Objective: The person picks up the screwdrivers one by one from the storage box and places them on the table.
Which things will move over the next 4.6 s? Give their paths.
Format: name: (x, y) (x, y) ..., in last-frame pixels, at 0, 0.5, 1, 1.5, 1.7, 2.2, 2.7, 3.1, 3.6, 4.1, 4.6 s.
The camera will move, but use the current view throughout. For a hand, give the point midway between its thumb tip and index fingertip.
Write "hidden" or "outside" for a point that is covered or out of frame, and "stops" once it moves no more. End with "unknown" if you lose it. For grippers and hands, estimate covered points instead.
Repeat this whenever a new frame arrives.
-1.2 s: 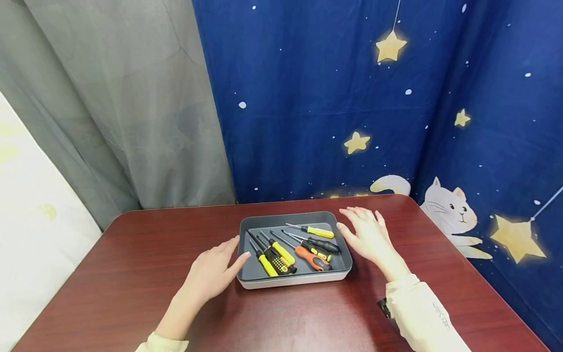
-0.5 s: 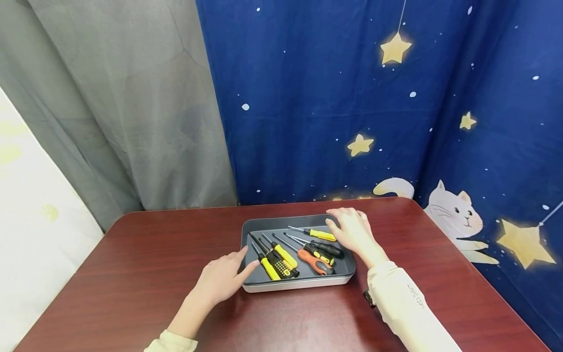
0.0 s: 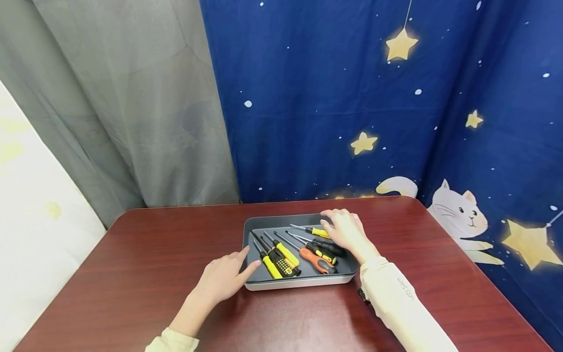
slim yellow-handled screwdriver: (315, 231) (315, 231) (315, 231) (314, 230) (315, 230) (315, 230) (316, 231) (316, 230) (317, 227) (320, 222) (321, 220)
right hand: (316, 219) (311, 221) (310, 225) (310, 228) (310, 230) (312, 232) (314, 232) (314, 230) (315, 227) (319, 224) (320, 221)

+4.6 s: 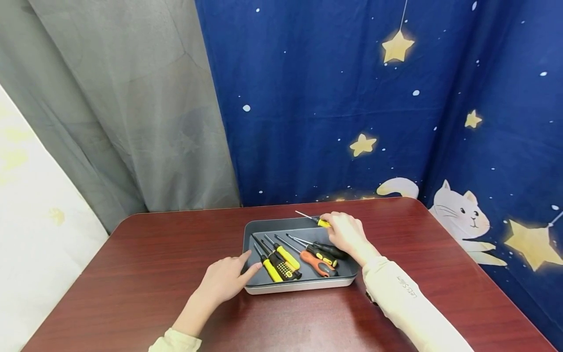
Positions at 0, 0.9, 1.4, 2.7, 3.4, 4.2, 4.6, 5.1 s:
slim yellow-handled screwdriver: (320, 222) (340, 222) (349, 222) (377, 231) (396, 241) (411, 249) (417, 254) (418, 256)
right hand: (320, 224) (339, 224) (347, 224) (376, 233) (396, 244) (411, 253) (417, 257) (419, 260)

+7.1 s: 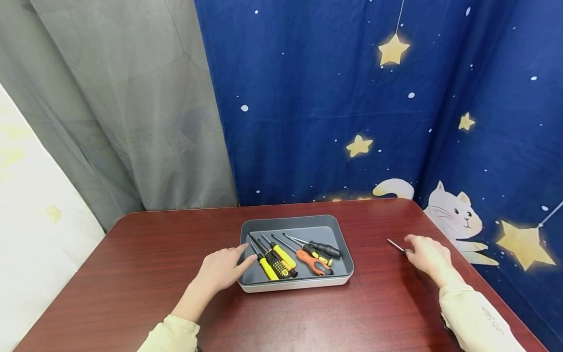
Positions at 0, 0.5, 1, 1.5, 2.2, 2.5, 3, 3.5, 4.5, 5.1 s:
right hand: (403, 247) (380, 227) (367, 220) (358, 221) (349, 222) (345, 223) (334, 226) (323, 231) (314, 240) (314, 243)

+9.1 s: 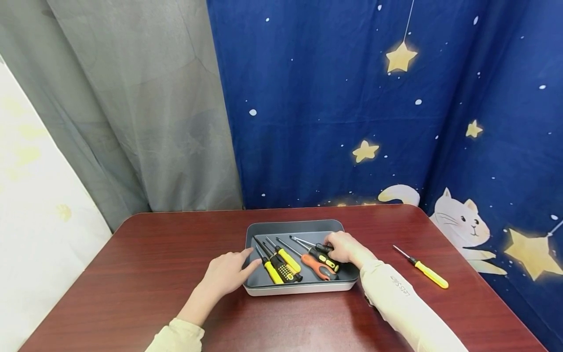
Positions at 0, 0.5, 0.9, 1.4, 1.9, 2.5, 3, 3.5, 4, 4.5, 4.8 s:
black-handled screwdriver: (323, 248) (324, 245) (329, 241) (334, 237) (337, 237) (343, 236) (350, 238) (360, 242) (369, 244) (374, 247) (378, 249)
right hand: (323, 252) (325, 250) (329, 246) (335, 243) (339, 242) (345, 242) (354, 244) (364, 247) (374, 250) (377, 253) (382, 255)

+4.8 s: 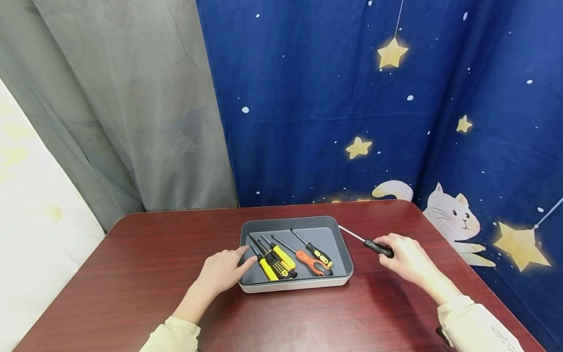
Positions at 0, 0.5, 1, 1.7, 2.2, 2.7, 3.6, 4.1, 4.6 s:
black-handled screwdriver: (370, 244) (378, 250) (386, 259) (391, 270) (394, 276) stops
right hand: (374, 250) (383, 256) (389, 265) (394, 277) (397, 281) (399, 284) (398, 283) (391, 269) (377, 252)

